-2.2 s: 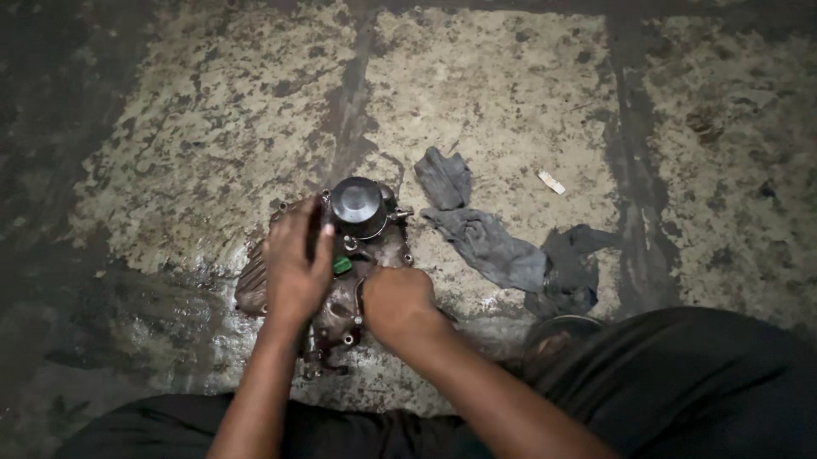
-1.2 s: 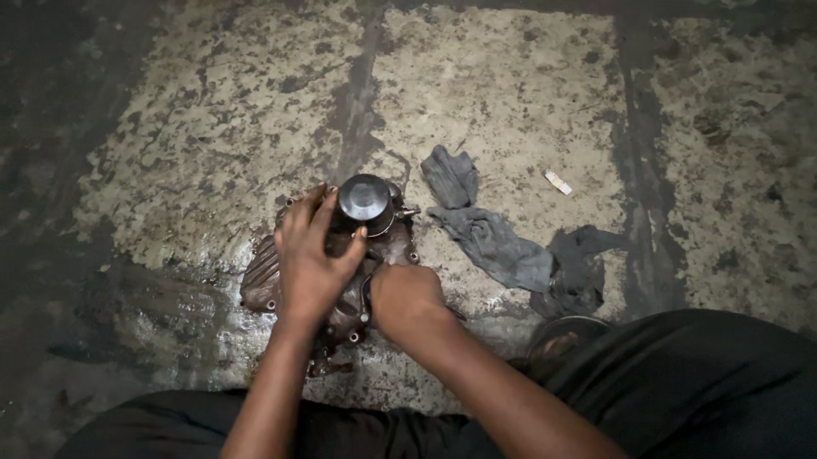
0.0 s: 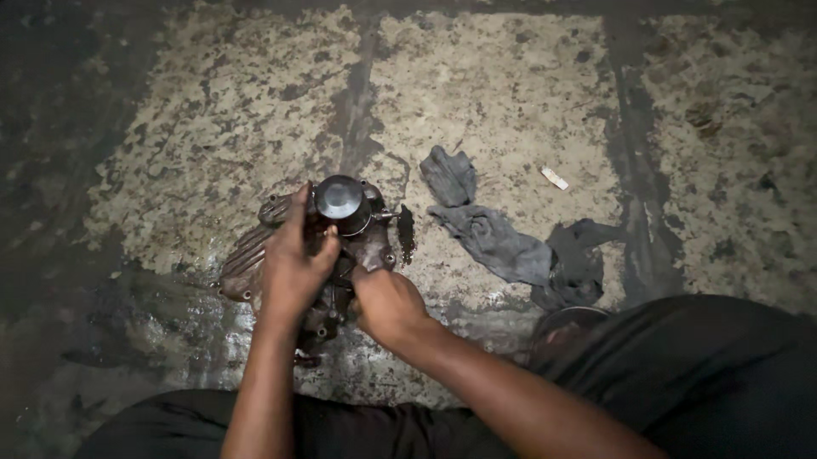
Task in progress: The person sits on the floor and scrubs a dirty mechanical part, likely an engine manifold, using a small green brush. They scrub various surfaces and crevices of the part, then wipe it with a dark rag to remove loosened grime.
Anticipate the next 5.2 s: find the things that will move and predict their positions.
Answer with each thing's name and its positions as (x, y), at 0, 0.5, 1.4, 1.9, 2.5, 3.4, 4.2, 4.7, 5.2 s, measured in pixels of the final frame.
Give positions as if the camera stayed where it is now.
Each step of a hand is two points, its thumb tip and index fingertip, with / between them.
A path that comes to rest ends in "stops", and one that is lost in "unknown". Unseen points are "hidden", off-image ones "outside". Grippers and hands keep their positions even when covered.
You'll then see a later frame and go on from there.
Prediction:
metal engine cover with black oil filter: (319, 264) (319, 265) (316, 264) (310, 264) (301, 273) (303, 263) (308, 262) (307, 268) (309, 258)
flat-handled scrubbing brush: (437, 314) (434, 309) (390, 359) (411, 353) stops
long gray rag: (498, 245) (498, 245) (498, 245) (498, 245) (486, 253) (576, 153) (477, 326) stops
dark greasy rag: (577, 261) (577, 261) (577, 261) (577, 261) (577, 261) (577, 261) (552, 262) (416, 233) (414, 229)
left hand: (336, 232)/(304, 182) (338, 233)/(301, 186) (341, 237)/(302, 184) (336, 235)/(301, 185) (333, 241)/(301, 196) (336, 234)/(304, 195) (338, 234)/(306, 195) (335, 240)/(306, 200) (343, 232)/(316, 189)
right hand: (366, 313)/(366, 292) (359, 308)/(364, 294) (389, 367)/(411, 356) (460, 193)/(465, 178) (472, 215)/(485, 213) (598, 106)/(605, 73) (530, 252)/(539, 236) (435, 237)/(429, 214) (423, 224)/(412, 212)

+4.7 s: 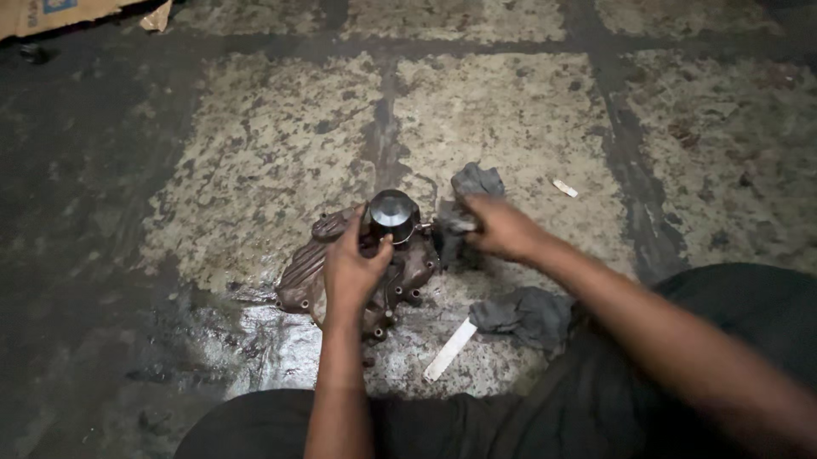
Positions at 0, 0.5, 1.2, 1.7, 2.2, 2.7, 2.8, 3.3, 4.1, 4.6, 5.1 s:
metal engine cover with black oil filter: (365, 268) (369, 257) (365, 258) (348, 253) (345, 256) (342, 257) (344, 256) (340, 256) (333, 259) (337, 258) (344, 259)
dark greasy rag: (456, 233) (446, 234) (443, 214) (435, 232) (470, 264) (459, 242) (458, 240) (441, 263) (430, 245) (448, 281) (445, 218)
left hand: (389, 241)/(361, 208) (397, 233)/(372, 197) (393, 232)/(364, 194) (370, 223)/(344, 199) (368, 226)/(343, 205) (371, 222)/(346, 201) (370, 224)/(344, 203) (369, 223)/(344, 200) (368, 231)/(340, 203) (372, 227)/(345, 201) (385, 236)/(364, 205)
right hand: (471, 237)/(463, 218) (452, 231)/(440, 221) (458, 233)/(438, 203) (451, 265)/(433, 251) (475, 238)/(470, 236) (468, 222)/(478, 205) (453, 236)/(473, 213) (460, 280)/(451, 266) (438, 243)/(434, 225) (468, 296)/(451, 283) (439, 220)/(431, 209)

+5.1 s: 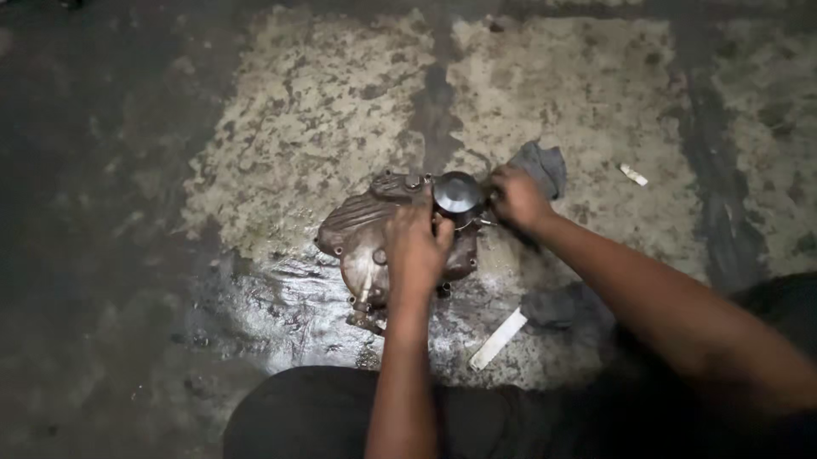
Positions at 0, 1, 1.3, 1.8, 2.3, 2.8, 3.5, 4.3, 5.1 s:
metal engine cover with black oil filter: (401, 245) (421, 250) (420, 240) (421, 234) (420, 236) (417, 240) (421, 236) (435, 262) (430, 257)
flat-handled scrubbing brush: (498, 338) (498, 338) (498, 338) (498, 338) (498, 338) (498, 338) (498, 338) (506, 341) (508, 319)
long gray rag: (562, 307) (562, 307) (568, 321) (552, 340) (540, 357) stops
dark greasy rag: (498, 204) (573, 251) (574, 245) (574, 245) (546, 255) (496, 228) (505, 234) (526, 210) (526, 210)
left hand: (445, 223)/(424, 189) (399, 196)/(387, 179) (405, 185)/(391, 172) (435, 188)/(419, 167) (428, 191)/(413, 173) (409, 190)/(399, 174) (403, 185)/(394, 170) (405, 290)/(385, 288) (412, 343)/(403, 329)
right hand: (494, 207)/(485, 194) (581, 265)/(573, 242) (549, 307)/(541, 299) (542, 311)/(522, 290) (535, 250)/(540, 240) (494, 229)/(498, 209) (509, 225)/(509, 205) (537, 334)/(523, 322) (543, 344)/(526, 326)

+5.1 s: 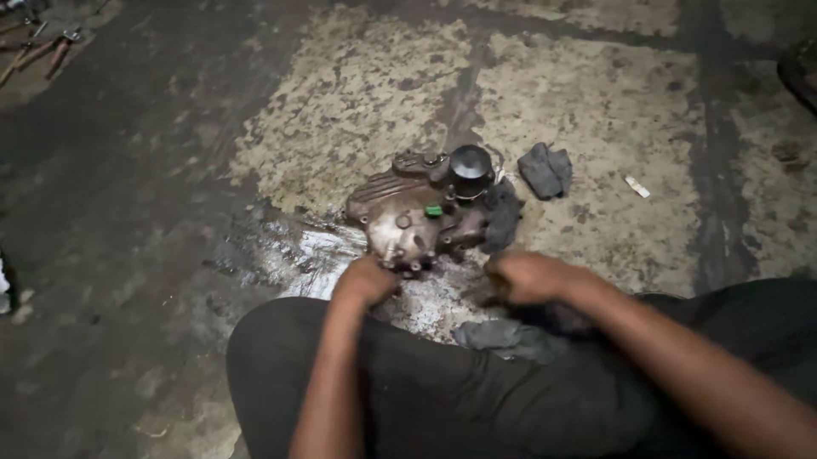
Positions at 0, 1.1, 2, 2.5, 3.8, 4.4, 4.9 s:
metal engine cover with black oil filter: (420, 214) (440, 204) stops
flat-handled scrubbing brush: (485, 291) (470, 227) (478, 218) (464, 221) (496, 202) (486, 203) (482, 194)
left hand: (391, 284)/(387, 275) (397, 204)/(378, 182) (404, 211)/(380, 184) (401, 209)/(378, 182) (392, 200)/(363, 186) (399, 202)/(369, 183) (404, 200)/(371, 174)
right hand: (505, 297)/(493, 282) (474, 232)/(469, 215) (474, 218)/(476, 219) (472, 220)/(472, 218) (491, 202)/(506, 191) (488, 202)/(495, 184) (487, 194)/(490, 209)

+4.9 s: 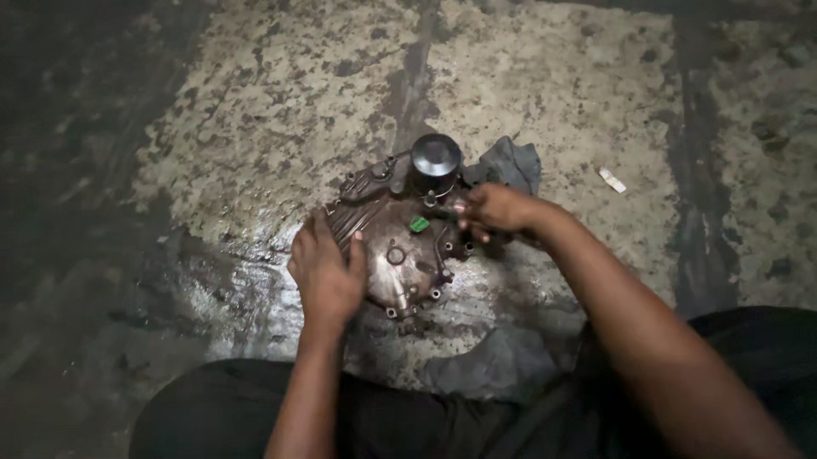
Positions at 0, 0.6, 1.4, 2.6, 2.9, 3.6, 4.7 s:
metal engine cover with black oil filter: (401, 233) (396, 223) (394, 228) (392, 254) (387, 253) stops
flat-handled scrubbing brush: (453, 210) (502, 211) hidden (442, 237) (443, 235) hidden hidden
left hand: (358, 237)/(315, 208) (430, 217)/(401, 175) (442, 149)/(410, 142) (427, 195)/(405, 168) (425, 194)/(402, 173) (428, 189)/(402, 169) (425, 189)/(409, 164)
right hand: (460, 212)/(464, 228) (457, 216)/(457, 206) (449, 216)/(459, 228) (453, 257)/(456, 247) (438, 236)/(447, 243) (440, 231)/(450, 246) (456, 239)/(462, 237)

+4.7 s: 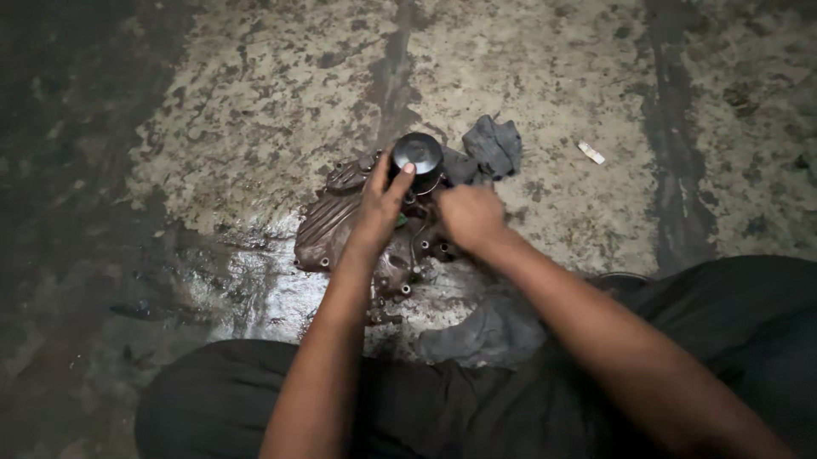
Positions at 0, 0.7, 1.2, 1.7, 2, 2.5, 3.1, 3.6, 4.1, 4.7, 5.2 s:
flat-handled scrubbing brush: hidden (505, 224) (505, 215) (529, 194) (530, 198) (533, 196) (555, 204) (526, 212) (528, 204) (539, 208) (530, 222)
right hand: (446, 215)/(451, 213) (442, 221)/(448, 214) (444, 210)/(451, 212) (464, 208)/(470, 206) (464, 205)/(474, 204) (465, 212)/(458, 199) (480, 214)/(483, 204) (454, 218)/(465, 212) (452, 225)/(461, 212) (451, 218)/(466, 213) (440, 224)/(459, 226)

